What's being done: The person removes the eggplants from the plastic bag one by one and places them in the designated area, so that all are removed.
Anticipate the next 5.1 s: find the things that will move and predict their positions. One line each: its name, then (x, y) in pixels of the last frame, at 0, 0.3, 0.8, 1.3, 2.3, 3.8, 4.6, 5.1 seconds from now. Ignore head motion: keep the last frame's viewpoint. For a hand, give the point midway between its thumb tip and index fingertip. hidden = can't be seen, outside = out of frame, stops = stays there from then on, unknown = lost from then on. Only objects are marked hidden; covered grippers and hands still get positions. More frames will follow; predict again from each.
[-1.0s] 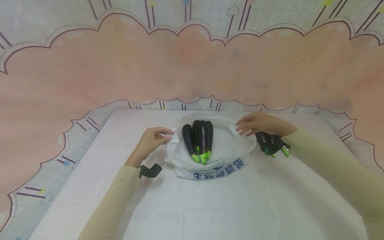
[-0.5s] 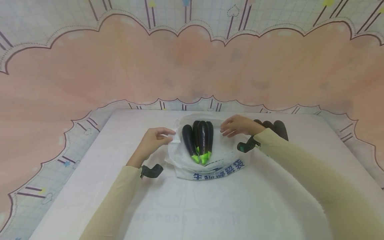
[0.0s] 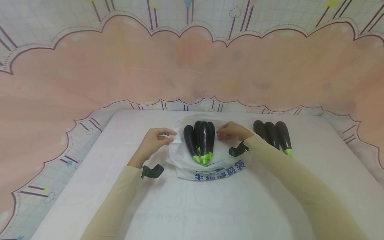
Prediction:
dark purple eggplant: (211, 135) (211, 135) (211, 136) (210, 136) (218, 136) (238, 123) (262, 121) (278, 119)
right hand: (213, 133) (210, 132) (208, 135) (208, 134) (216, 131) (236, 118) (259, 114) (275, 113)

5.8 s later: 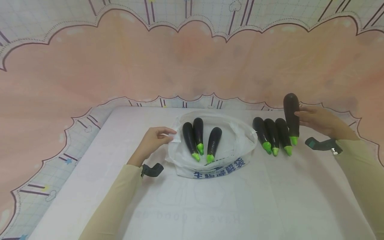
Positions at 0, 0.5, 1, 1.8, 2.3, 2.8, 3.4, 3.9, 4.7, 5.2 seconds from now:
dark purple eggplant: (292, 117) (294, 121) (296, 125) (301, 128) (301, 131) (295, 133) stops

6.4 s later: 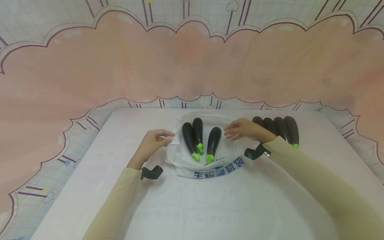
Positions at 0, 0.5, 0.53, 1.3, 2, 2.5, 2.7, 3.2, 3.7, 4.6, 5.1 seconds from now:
dark purple eggplant: (213, 143) (213, 143) (213, 143) (213, 143) (208, 142) (206, 142) stops
right hand: (222, 132) (219, 134) (219, 134) (215, 137) (209, 135) (206, 137) (205, 138) (205, 140) (205, 139) (204, 139) (203, 137)

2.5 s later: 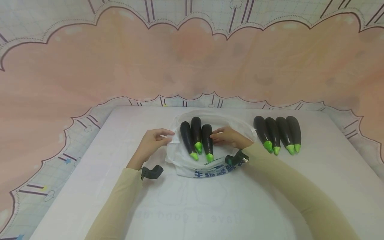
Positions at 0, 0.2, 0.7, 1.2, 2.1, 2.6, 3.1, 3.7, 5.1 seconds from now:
dark purple eggplant: (208, 141) (207, 142) (207, 141) (207, 141) (206, 141) (205, 140) (207, 134) (227, 124) (265, 160)
right hand: (207, 137) (206, 137) (206, 139) (207, 139) (205, 138) (204, 136) (205, 128) (227, 118) (262, 155)

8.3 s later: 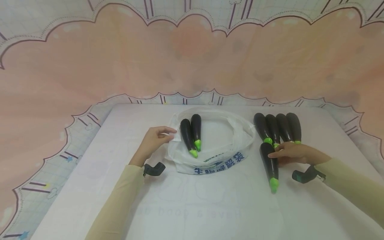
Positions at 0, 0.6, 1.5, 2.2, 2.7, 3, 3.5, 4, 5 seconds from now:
right hand: (267, 157) (265, 155) (264, 156) (263, 154) (267, 144) (263, 130) (232, 120) (205, 121) (192, 130)

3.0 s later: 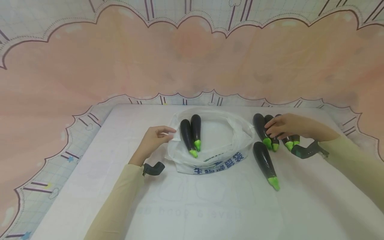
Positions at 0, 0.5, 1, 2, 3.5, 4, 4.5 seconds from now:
dark purple eggplant: (196, 131) (196, 131) (196, 131) (196, 131) (200, 129) (207, 125) (223, 126)
right hand: (262, 130) (231, 120) (205, 122) (192, 131) (200, 129) (207, 125) (224, 125)

